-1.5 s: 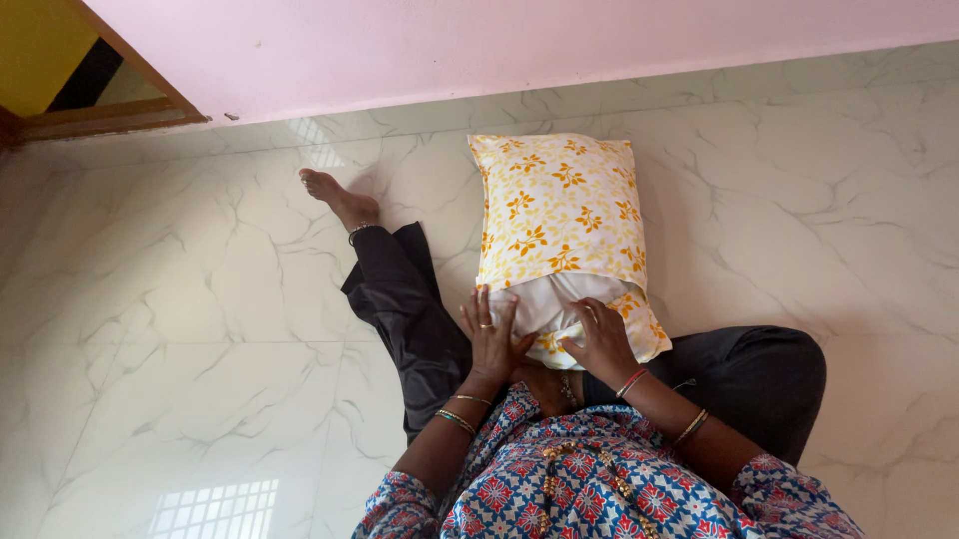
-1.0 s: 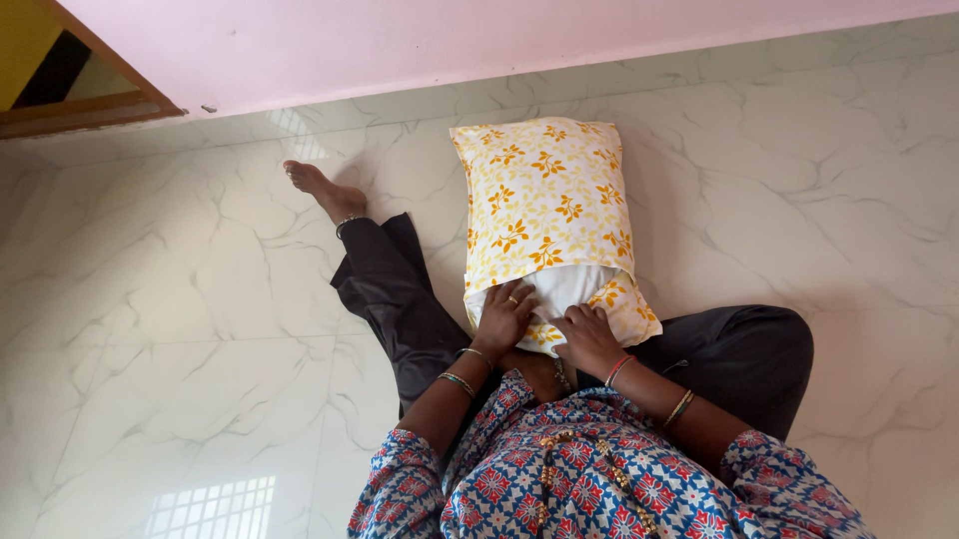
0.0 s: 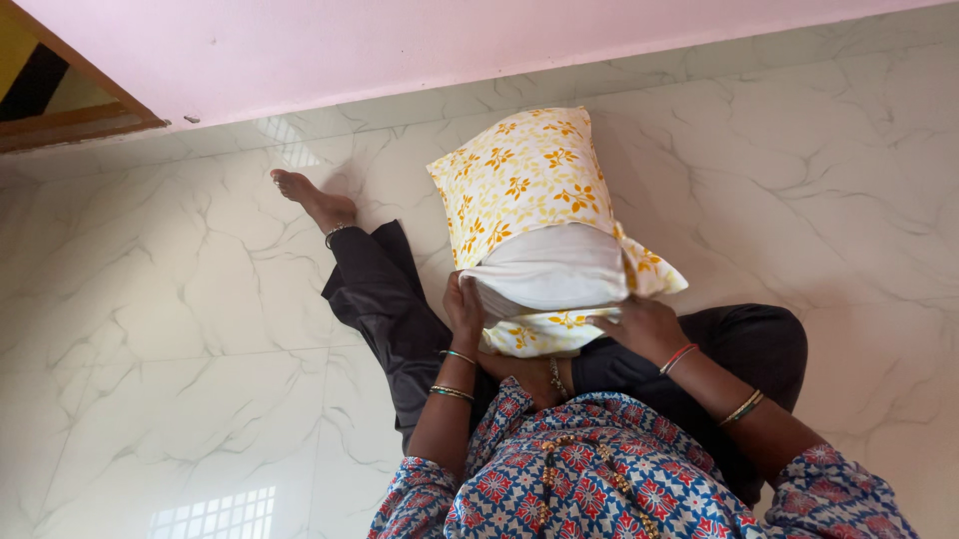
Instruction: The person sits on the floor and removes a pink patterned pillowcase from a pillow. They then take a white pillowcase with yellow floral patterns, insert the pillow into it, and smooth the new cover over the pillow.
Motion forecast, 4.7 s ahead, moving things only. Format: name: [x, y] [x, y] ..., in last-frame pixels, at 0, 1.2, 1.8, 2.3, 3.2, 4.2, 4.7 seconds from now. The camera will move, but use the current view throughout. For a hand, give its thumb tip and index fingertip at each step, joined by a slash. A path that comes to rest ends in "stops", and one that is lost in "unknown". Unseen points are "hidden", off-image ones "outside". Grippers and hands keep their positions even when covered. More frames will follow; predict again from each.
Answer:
white pillowcase with yellow floral pattern: [527, 192] [535, 226] [535, 226] [534, 223] [520, 254] [533, 228] [528, 231]
white pillow: [547, 258] [538, 313] [546, 311] [550, 310] [581, 337] [556, 318] [548, 313]
left hand: [461, 276]/[471, 278] [569, 371]/[578, 358] [600, 434]/[619, 422] [490, 361]/[498, 355] [482, 334]/[476, 299] [510, 276]/[515, 261] [635, 358]/[642, 314]
right hand: [600, 320]/[616, 311] [600, 282]/[600, 265] [516, 371]/[502, 314] [500, 356]/[494, 345] [564, 385]/[543, 377] [522, 418]/[514, 413] [654, 338]/[625, 341]

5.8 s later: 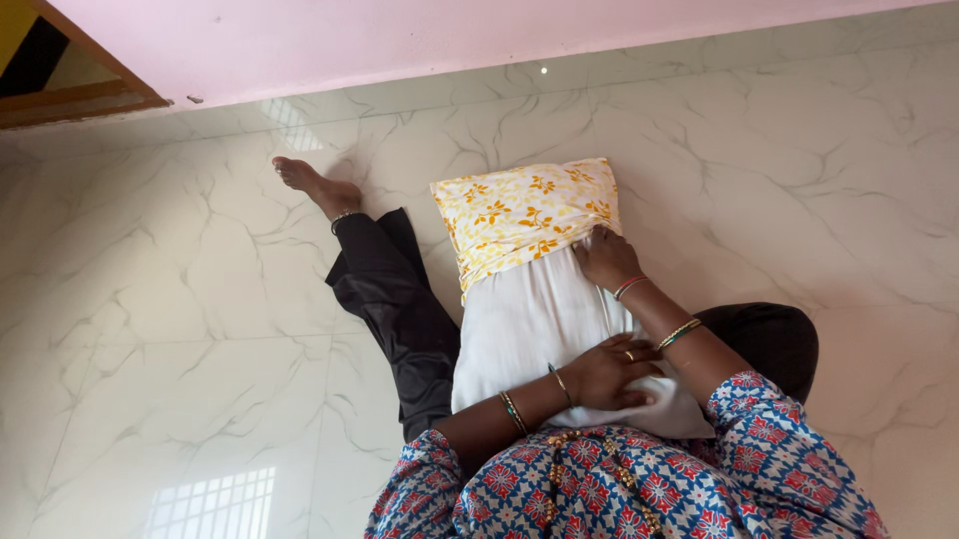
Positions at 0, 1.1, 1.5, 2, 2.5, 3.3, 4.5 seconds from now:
left hand: [648, 402]/[662, 375] [499, 304]/[488, 284] [498, 247]/[477, 235] [633, 329]/[650, 282] [624, 321]/[635, 306] [667, 412]/[684, 393] [491, 237]/[479, 225]
right hand: [576, 248]/[595, 229] [488, 365]/[499, 355] [493, 387]/[515, 379] [493, 428]/[470, 398] [640, 273]/[630, 259] [495, 311]/[486, 273] [497, 347]/[510, 341]

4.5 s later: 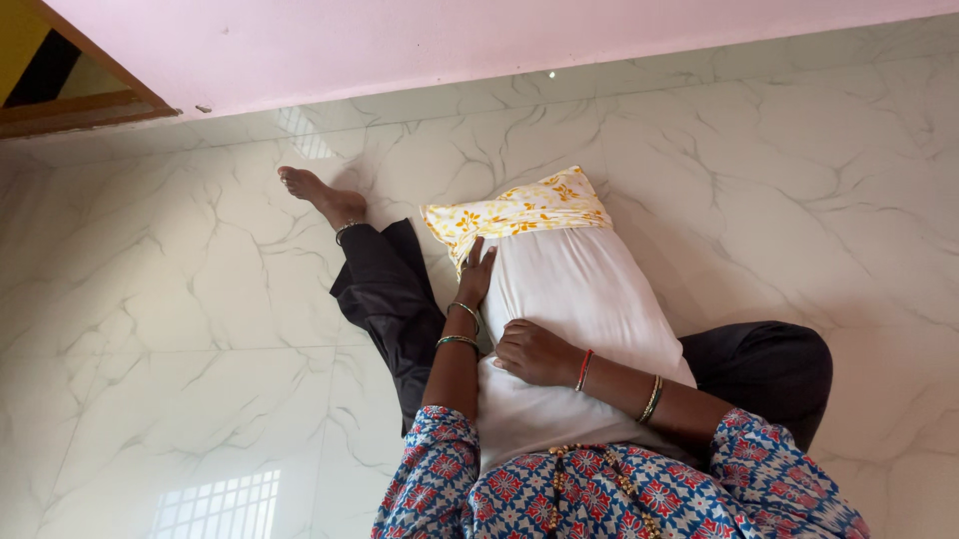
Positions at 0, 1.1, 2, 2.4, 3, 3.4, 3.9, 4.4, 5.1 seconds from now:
white pillowcase with yellow floral pattern: [517, 210] [496, 201] [493, 214] [497, 209] [529, 62] [548, 329] [549, 354] [562, 347] [518, 299]
white pillow: [563, 314] [553, 358] [527, 357] [535, 341] [552, 184] [551, 216] [535, 246] [543, 252] [546, 232]
left hand: [492, 249]/[481, 236] [601, 378]/[602, 320] [508, 282]/[496, 272] [454, 224]/[447, 231] [401, 153]/[413, 128] [471, 299]/[467, 278] [467, 330]/[457, 312] [488, 334]/[491, 326] [376, 302]/[397, 264]
right hand: [496, 365]/[509, 359] [551, 408]/[539, 365] [566, 321]/[576, 283] [574, 324]/[573, 295] [627, 219]/[637, 186] [601, 314]/[614, 258] [632, 347]/[622, 323] [632, 307]/[625, 293] [636, 253]/[637, 223]

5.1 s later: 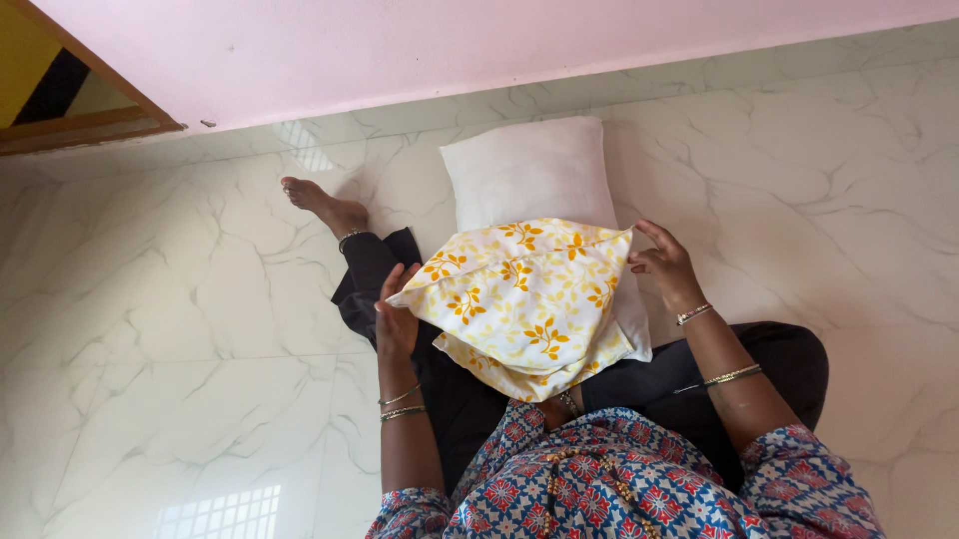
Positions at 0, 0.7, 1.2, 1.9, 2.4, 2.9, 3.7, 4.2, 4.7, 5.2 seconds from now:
white pillowcase with yellow floral pattern: [521, 299] [547, 307] [563, 335] [600, 97] [583, 317] stops
left hand: [382, 303]/[403, 267] [475, 293]/[481, 289] [392, 288]/[405, 282] [285, 216]/[310, 185] [431, 422]/[440, 415] [442, 386]/[455, 384] [521, 256]/[520, 245] [524, 252]/[534, 232] [502, 256]/[496, 251] [501, 229]/[498, 238]
right hand: [636, 254]/[637, 225] [624, 270]/[619, 270] [771, 239]/[761, 241] [882, 120]/[877, 100] [808, 411]/[795, 406] [795, 412]/[778, 402] [584, 227]/[580, 227] [569, 232]/[562, 230] [642, 231]/[647, 230] [635, 229]/[641, 228]

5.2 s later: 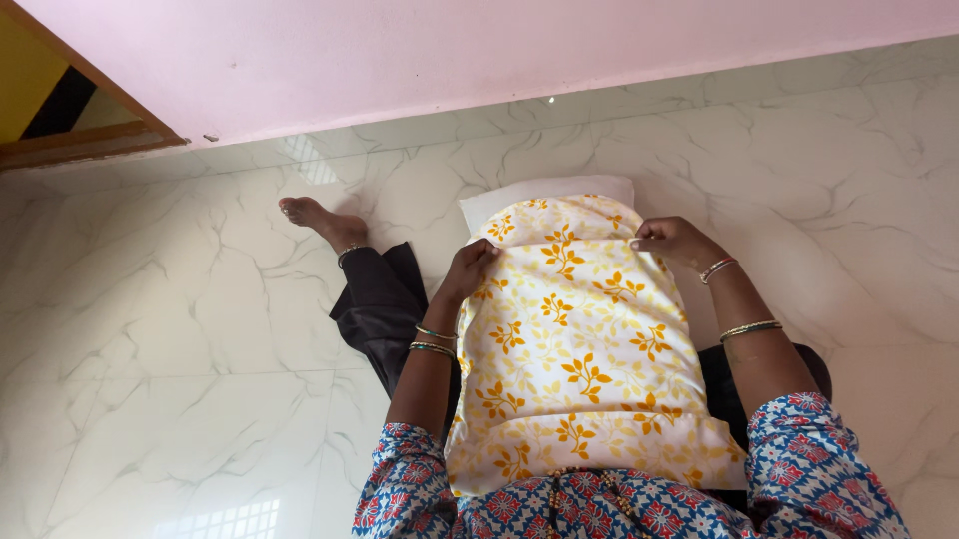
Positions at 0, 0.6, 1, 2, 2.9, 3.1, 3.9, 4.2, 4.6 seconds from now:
white pillowcase with yellow floral pattern: [577, 344] [578, 344] [576, 329] [575, 337] [563, 186] [568, 90] [568, 266] [570, 265] [708, 300]
left hand: [498, 250]/[495, 259] [466, 254]/[463, 239] [444, 238]/[439, 207] [440, 311]/[446, 317] [369, 105]/[359, 146] [335, 70]/[337, 114] [444, 331]/[442, 343] [441, 327]/[436, 337] [448, 373]/[446, 381]
right hand: [634, 250]/[639, 250] [654, 225]/[655, 204] [676, 203]/[683, 171] [682, 285]/[673, 289] [754, 51]/[759, 30] [812, 1]/outside [717, 308]/[710, 299] [751, 284]/[749, 275] [920, 95]/[919, 100]

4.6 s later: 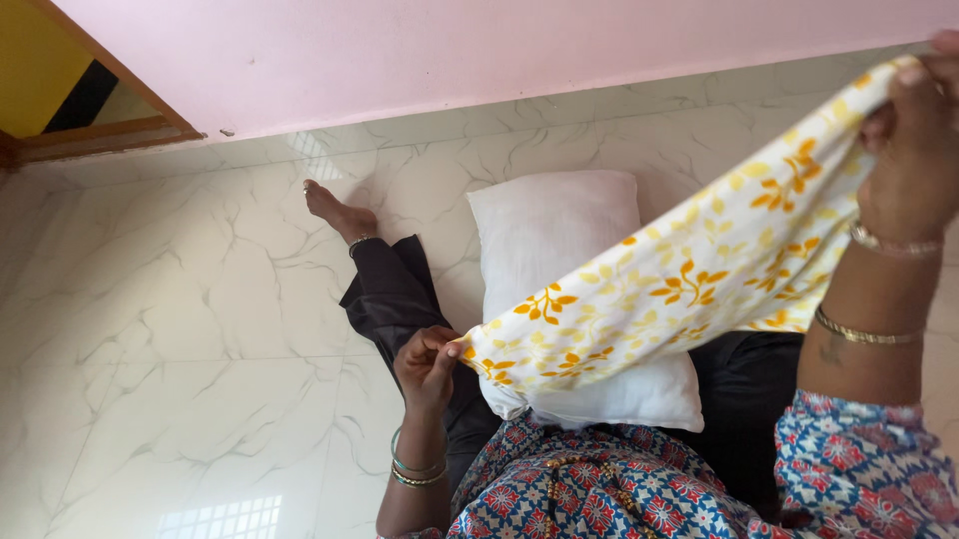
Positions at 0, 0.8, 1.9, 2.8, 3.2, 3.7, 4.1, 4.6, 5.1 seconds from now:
white pillowcase with yellow floral pattern: [697, 269] [580, 227] [584, 224] [573, 202] [589, 284] [565, 230] [573, 183] [565, 272] [568, 301]
left hand: [454, 342]/[451, 350] [548, 306]/[525, 270] [526, 282]/[521, 283] [467, 237]/[466, 243] [404, 286]/[396, 302] [418, 127]/[421, 122] [424, 274]/[425, 283] [492, 359]/[494, 348] [496, 397]/[502, 391]
right hand: [889, 81]/[888, 85] [606, 241]/[612, 230] [662, 251]/[652, 260] [677, 219]/[665, 225] [806, 231]/[788, 219] [701, 68]/[689, 82] [731, 225]/[719, 222] [667, 331]/[658, 337] [661, 379]/[669, 383]

